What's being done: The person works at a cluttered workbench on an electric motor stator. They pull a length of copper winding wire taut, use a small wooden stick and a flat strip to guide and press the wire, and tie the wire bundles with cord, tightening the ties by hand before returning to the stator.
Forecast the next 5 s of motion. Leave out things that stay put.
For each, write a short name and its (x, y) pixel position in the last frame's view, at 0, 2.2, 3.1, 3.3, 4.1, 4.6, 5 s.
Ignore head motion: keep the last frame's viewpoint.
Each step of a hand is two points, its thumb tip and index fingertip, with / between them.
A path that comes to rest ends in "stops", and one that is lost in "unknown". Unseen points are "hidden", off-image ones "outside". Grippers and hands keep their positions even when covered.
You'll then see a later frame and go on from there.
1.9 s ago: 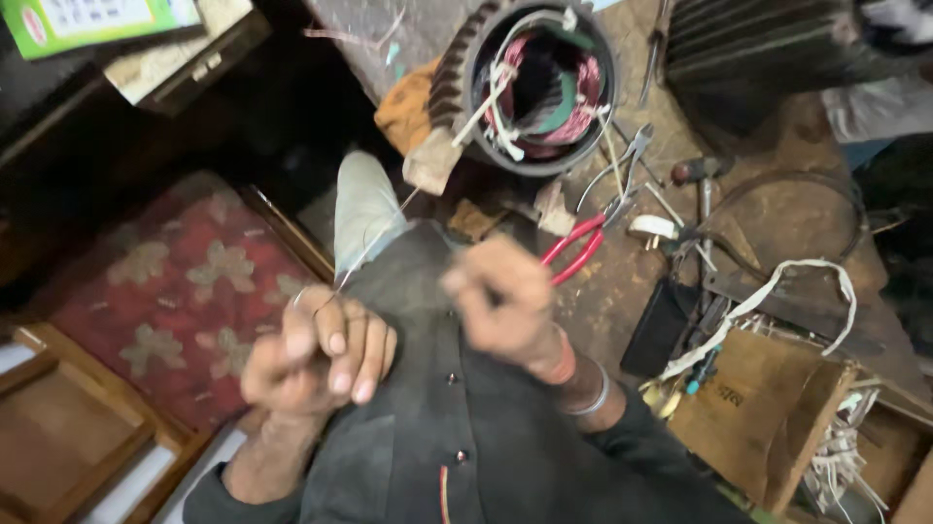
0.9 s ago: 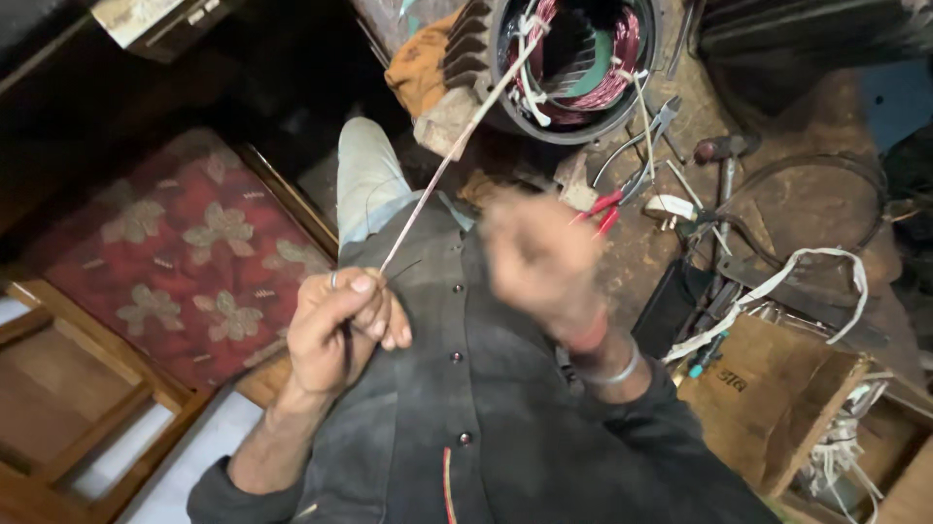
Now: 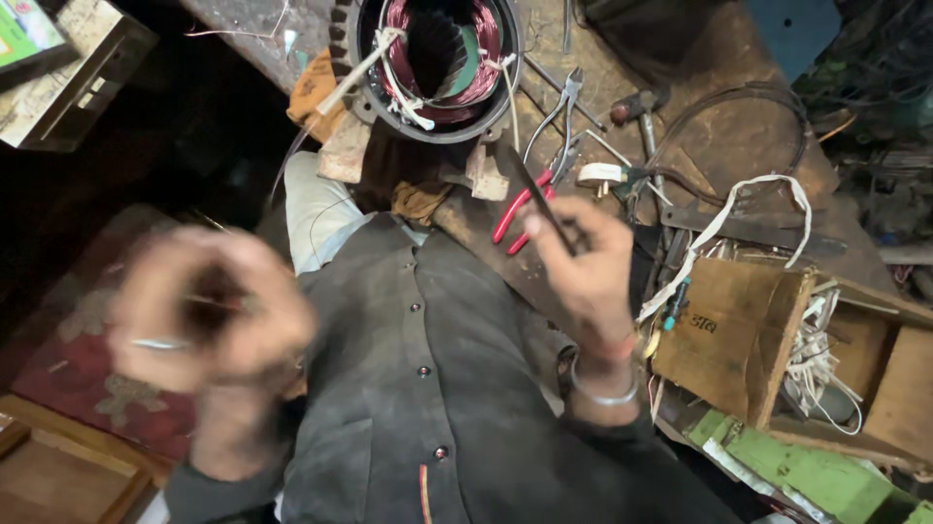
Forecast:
electric motor stator: (427, 61) (441, 53) (463, 64) stops
flat dark metal blade: (536, 196) (541, 135) (584, 168) (428, 262) (429, 229) (429, 208) hidden
copper lead wire with white sleeve: (515, 119) (515, 119) (412, 198) (406, 202) (408, 211) (399, 204) (404, 204)
right hand: (535, 217)/(534, 209) (581, 105)/(556, 89) (572, 194)/(549, 166) (454, 268)/(446, 247) (438, 280)/(434, 272) (440, 276)/(433, 278) (396, 285)/(389, 272)

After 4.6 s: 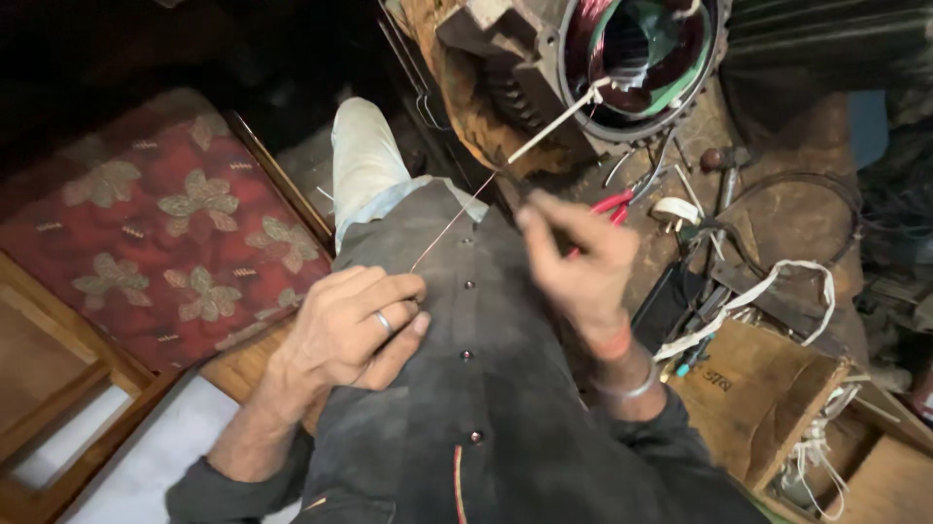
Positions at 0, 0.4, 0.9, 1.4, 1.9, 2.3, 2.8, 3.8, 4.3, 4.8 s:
flat dark metal blade: (518, 189) hidden hidden hidden (569, 188) (516, 201) (519, 199) (516, 196) (559, 171) (599, 148)
copper lead wire with white sleeve: (493, 176) (493, 178) (499, 180) (483, 187) (500, 180) (491, 181) (492, 183) (486, 181) (473, 188) (493, 186)
left hand: (421, 322)/(409, 315) (389, 338)/(402, 311) (413, 327)/(402, 323) (368, 316)/(373, 328) (413, 349)/(396, 342) (393, 340)/(387, 317) (403, 342)/(390, 317) (394, 345)/(387, 330) (369, 325)/(370, 337) (340, 316)/(356, 330)
right hand: (504, 259)/(498, 259) (474, 254)/(474, 238) (483, 262)/(481, 254) (485, 272)/(479, 258) (551, 231)/(564, 214) (501, 256)/(495, 253) (489, 248)/(485, 231) (476, 246)/(477, 237) (486, 244)/(491, 240) (565, 202)/(580, 202)

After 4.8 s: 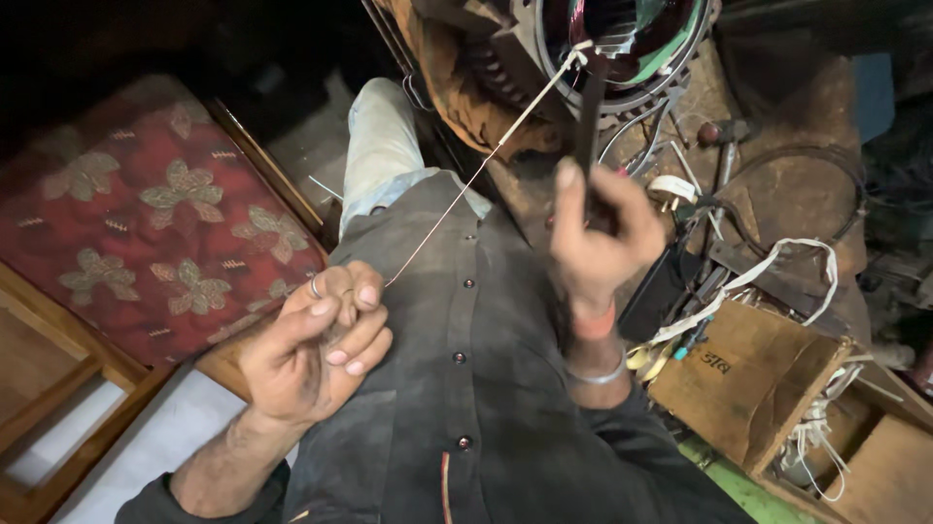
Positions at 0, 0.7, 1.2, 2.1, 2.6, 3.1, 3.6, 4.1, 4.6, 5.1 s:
flat dark metal blade: (589, 124) hidden hidden hidden (509, 187) hidden hidden hidden (545, 115) (561, 133)
copper lead wire with white sleeve: (481, 167) (477, 162) (475, 164) (456, 170) (471, 166) (467, 164) (469, 168) (461, 163) (469, 166) (467, 104)
left hand: (322, 306)/(339, 320) (320, 290)/(340, 307) (318, 294)/(339, 311) (330, 309)/(337, 323) (293, 294)/(320, 308) (300, 291)/(325, 306) (381, 339)/(363, 344) (279, 283)/(292, 311) (275, 296)/(302, 319) (340, 200)/(320, 184)
right hand: (555, 182)/(570, 181) (469, 243)/(474, 249) (458, 253)/(471, 261) (424, 234)/(434, 231) (516, 212)/(524, 209) (469, 256)/(472, 256) (463, 266)/(464, 260) (448, 252)/(451, 248) (537, 163)/(546, 163) (550, 182)/(555, 175)

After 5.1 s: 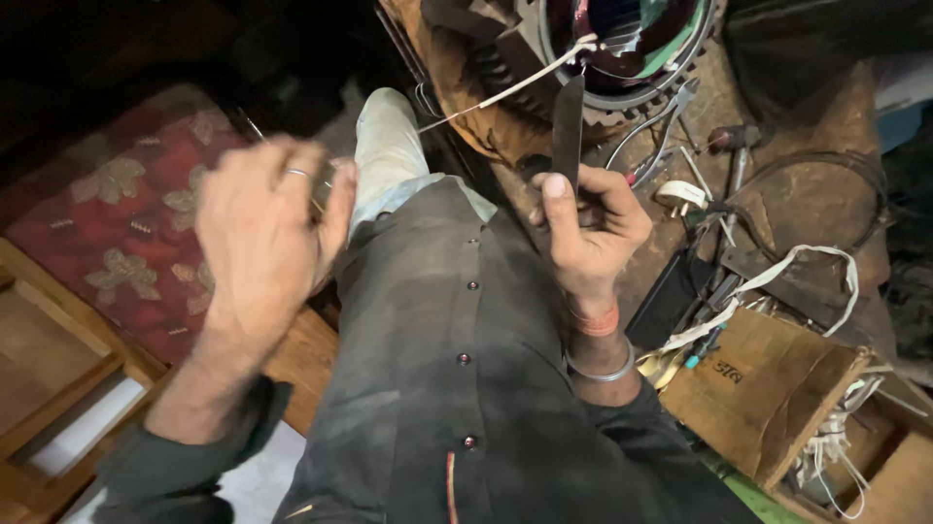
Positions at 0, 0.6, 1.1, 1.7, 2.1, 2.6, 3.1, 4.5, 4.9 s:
flat dark metal blade: (567, 138) (504, 178) (538, 173) (397, 284) (495, 168) (484, 153) (473, 149) hidden hidden
copper lead wire with white sleeve: (474, 109) (464, 174) (473, 166) (478, 178) (474, 160) (474, 160) (474, 163) (474, 170) (469, 159)
left hand: (348, 203)/(330, 187) (361, 274)/(371, 312) (349, 275)/(357, 315) (375, 277)/(381, 312) (370, 267)/(381, 301) (373, 278)/(381, 312) (378, 283)/(389, 316) (391, 265)/(377, 264) (364, 269)/(375, 298)
right hand: (557, 186)/(562, 180) (499, 240)/(492, 244) (539, 213)/(543, 202) (462, 259)/(453, 254) (491, 220)/(482, 200) (489, 221)/(477, 189) (484, 241)/(463, 227) (479, 247)/(465, 227) (471, 246)/(461, 217)

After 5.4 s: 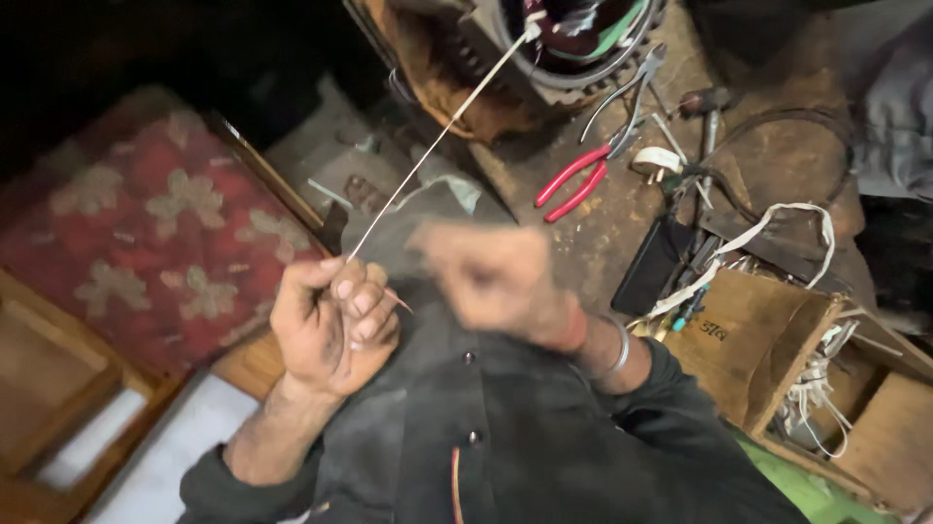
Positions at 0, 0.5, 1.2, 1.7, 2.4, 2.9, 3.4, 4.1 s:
flat dark metal blade: hidden (525, 125) (409, 283) (406, 282) (442, 195) (466, 134) (487, 133) hidden
copper lead wire with white sleeve: (437, 141) (453, 119) (454, 147) (454, 150) (446, 151) stops
left hand: (328, 262)/(338, 297) (376, 299)/(417, 250) (372, 276)/(384, 310) (377, 279)/(386, 321) (378, 281)/(389, 317) (381, 273)/(377, 286) (368, 265)/(378, 297) (362, 252)/(329, 271)
right hand: (444, 236)/(432, 214) (520, 181)/(526, 150) (451, 273)/(442, 263) (445, 251)/(433, 238) (468, 193)/(461, 174) (476, 200)/(471, 178) (493, 196)/(491, 179) (474, 232)/(467, 214)

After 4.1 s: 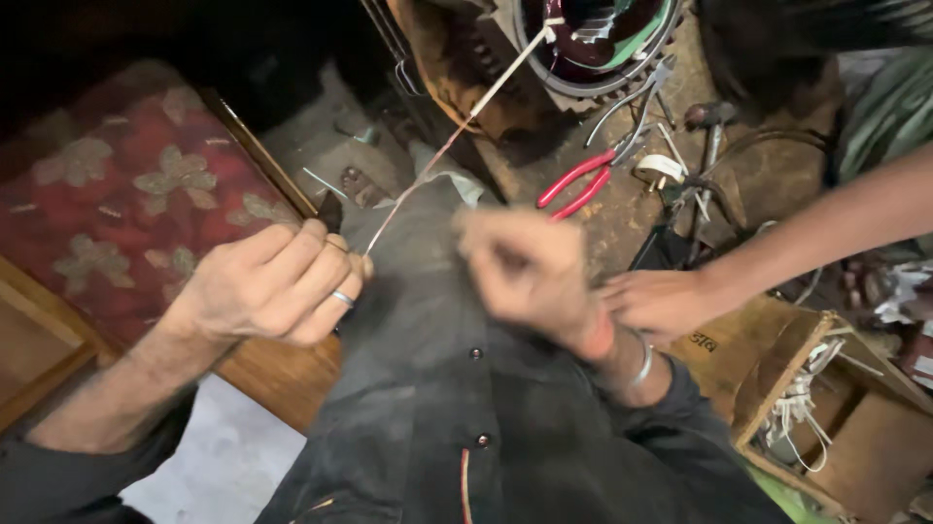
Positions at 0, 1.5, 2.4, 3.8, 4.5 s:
flat dark metal blade: hidden (487, 133) hidden (395, 256) (491, 133)
left hand: (363, 241)/(329, 258) (363, 257)/(368, 298) (383, 244)/(359, 261) (367, 265)/(336, 252) (358, 259)/(350, 295)
right hand: (477, 228)/(472, 209) (485, 194)/(478, 182) (483, 212)/(480, 205) (448, 251)/(434, 226) (486, 205)/(480, 205)

